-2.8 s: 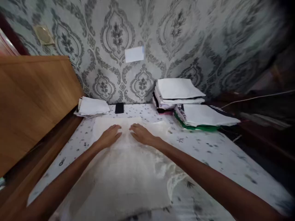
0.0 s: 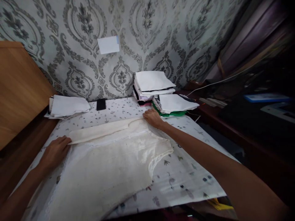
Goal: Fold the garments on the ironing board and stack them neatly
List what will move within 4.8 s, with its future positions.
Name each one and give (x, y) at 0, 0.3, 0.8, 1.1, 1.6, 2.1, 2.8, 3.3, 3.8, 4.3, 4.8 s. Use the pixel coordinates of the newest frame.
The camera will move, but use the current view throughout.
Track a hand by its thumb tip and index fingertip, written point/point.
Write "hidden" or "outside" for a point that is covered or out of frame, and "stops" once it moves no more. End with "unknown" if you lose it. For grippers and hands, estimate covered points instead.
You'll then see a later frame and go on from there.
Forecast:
cream sleeveless top with lace trim: (111, 161) (109, 163) (110, 161) (112, 162) (112, 162) (115, 159) (113, 148) (105, 147) (109, 145) (116, 142) (118, 142)
left hand: (69, 144)/(71, 145) (68, 144)/(70, 144) (78, 131)/(80, 129) (93, 133)/(93, 126) (74, 142)/(70, 134) outside (66, 176)/(65, 176) (73, 154)/(71, 154) unknown
right hand: (145, 117)/(144, 118) (145, 118)/(144, 119) (140, 113)/(137, 111) (130, 117)/(129, 112) (133, 116)/(133, 112) (146, 197)/(136, 175) (146, 163)/(144, 165) (142, 147)/(144, 146) (166, 144)/(162, 140) (163, 143)/(161, 140) (162, 144)/(161, 140)

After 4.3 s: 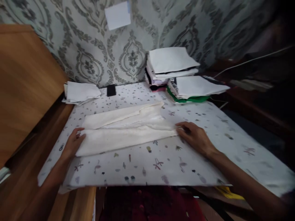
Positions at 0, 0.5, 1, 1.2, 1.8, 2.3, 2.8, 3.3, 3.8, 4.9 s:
cream sleeveless top with lace trim: (127, 127) (129, 127) (129, 127) (129, 126) (120, 128) (121, 129) (122, 130) (128, 130) stops
left hand: (87, 134)/(84, 130) (85, 138)/(85, 133) (87, 137)/(87, 130) (101, 140)/(99, 130) (137, 142)/(139, 129) (166, 145)/(163, 128) (146, 123)/(141, 111) (144, 101)/(147, 102) (160, 104)/(161, 102) (179, 125)/(179, 126)
right hand: (178, 129)/(175, 126) (176, 129)/(175, 126) (175, 129)/(175, 127) (175, 128)/(175, 125) (181, 126)/(179, 122) (181, 126)/(179, 125) (156, 135)/(154, 123) (187, 132)/(186, 126) (183, 129)/(188, 129) (184, 127)/(185, 129)

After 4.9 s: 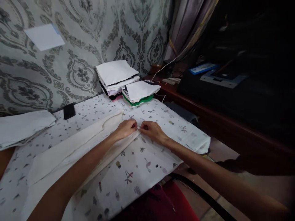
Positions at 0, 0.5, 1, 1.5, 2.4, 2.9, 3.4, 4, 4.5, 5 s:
cream sleeveless top with lace trim: (88, 153) (89, 152) (88, 152) (66, 167) (76, 163) (74, 164) (74, 164) (72, 166) (71, 167) (79, 162)
left hand: (136, 129)/(137, 129) (117, 111)/(120, 109) (117, 112)/(118, 109) (82, 119)/(80, 117) (78, 140)/(80, 140) (86, 167)/(82, 137) (88, 169)/(84, 138) (87, 170)/(83, 140) (87, 171)/(83, 140) (88, 169)/(84, 138)
right hand: (140, 129)/(142, 131) (142, 129)/(143, 129) (137, 126)/(140, 125) (90, 146)/(88, 146) (81, 173)/(80, 174) (85, 184)/(84, 185) (112, 169)/(114, 164) (115, 165)/(116, 164) (100, 162)/(104, 164) (87, 125)/(90, 125)

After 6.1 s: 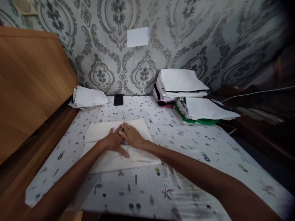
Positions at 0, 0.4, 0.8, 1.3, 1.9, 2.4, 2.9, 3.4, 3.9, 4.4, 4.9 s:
cream sleeveless top with lace trim: (120, 145) (120, 145) (118, 146) (119, 145) (121, 144) (106, 147) (100, 142) (97, 143) (99, 144) (99, 145) (102, 143)
left hand: (131, 157)/(131, 131) (118, 143)/(119, 132) (122, 126)/(125, 125) (127, 153)/(126, 127) (126, 158)/(126, 128) (112, 146)/(116, 130) (95, 133)/(96, 131) (87, 136)/(89, 132) (90, 125)/(89, 126) (107, 119)/(106, 123) (116, 120)/(116, 123)
right hand: (119, 132)/(120, 125) (117, 138)/(119, 127) (116, 140)/(119, 129) (141, 147)/(138, 142) (139, 141)/(137, 133) (109, 139)/(109, 128) (84, 151)/(86, 139) (85, 164)/(83, 155) (85, 171)/(82, 162) (85, 172)/(80, 162) (87, 171)/(85, 164)

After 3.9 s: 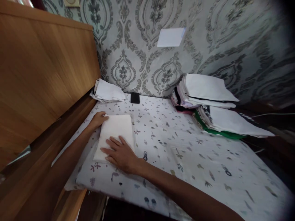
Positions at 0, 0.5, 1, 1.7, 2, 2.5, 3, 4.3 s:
cream sleeveless top with lace trim: (116, 136) (117, 137) (120, 135) (118, 137) (118, 137) (116, 138) (121, 138) (146, 139)
left hand: (109, 116)/(108, 117) (127, 113)/(124, 117) (134, 117)/(133, 119) (127, 128)/(130, 121) (118, 122)/(119, 116) (106, 122)/(102, 117) (111, 136)/(109, 128) (132, 163)/(129, 161)
right hand: (106, 158)/(102, 149) (106, 159)/(101, 149) (108, 158)/(105, 152) (108, 158)/(102, 149) (107, 158)/(102, 149) (127, 122)/(126, 117) (136, 120)/(136, 119) (125, 131)/(122, 125)

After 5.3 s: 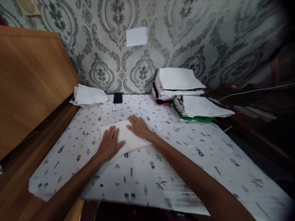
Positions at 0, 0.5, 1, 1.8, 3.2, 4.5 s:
cream sleeveless top with lace trim: (125, 136) (128, 139) (124, 139) (150, 134) (194, 69) (185, 69)
left hand: (124, 141)/(120, 129) (111, 164)/(111, 140) (103, 147)/(111, 138) (131, 128)/(128, 125) (166, 82)/(159, 79) (88, 88)/(89, 91)
right hand: (127, 126)/(127, 119) (143, 133)/(140, 122) (147, 139)/(141, 131) (164, 130)/(157, 124) (187, 70)/(190, 64) (138, 105)/(135, 100)

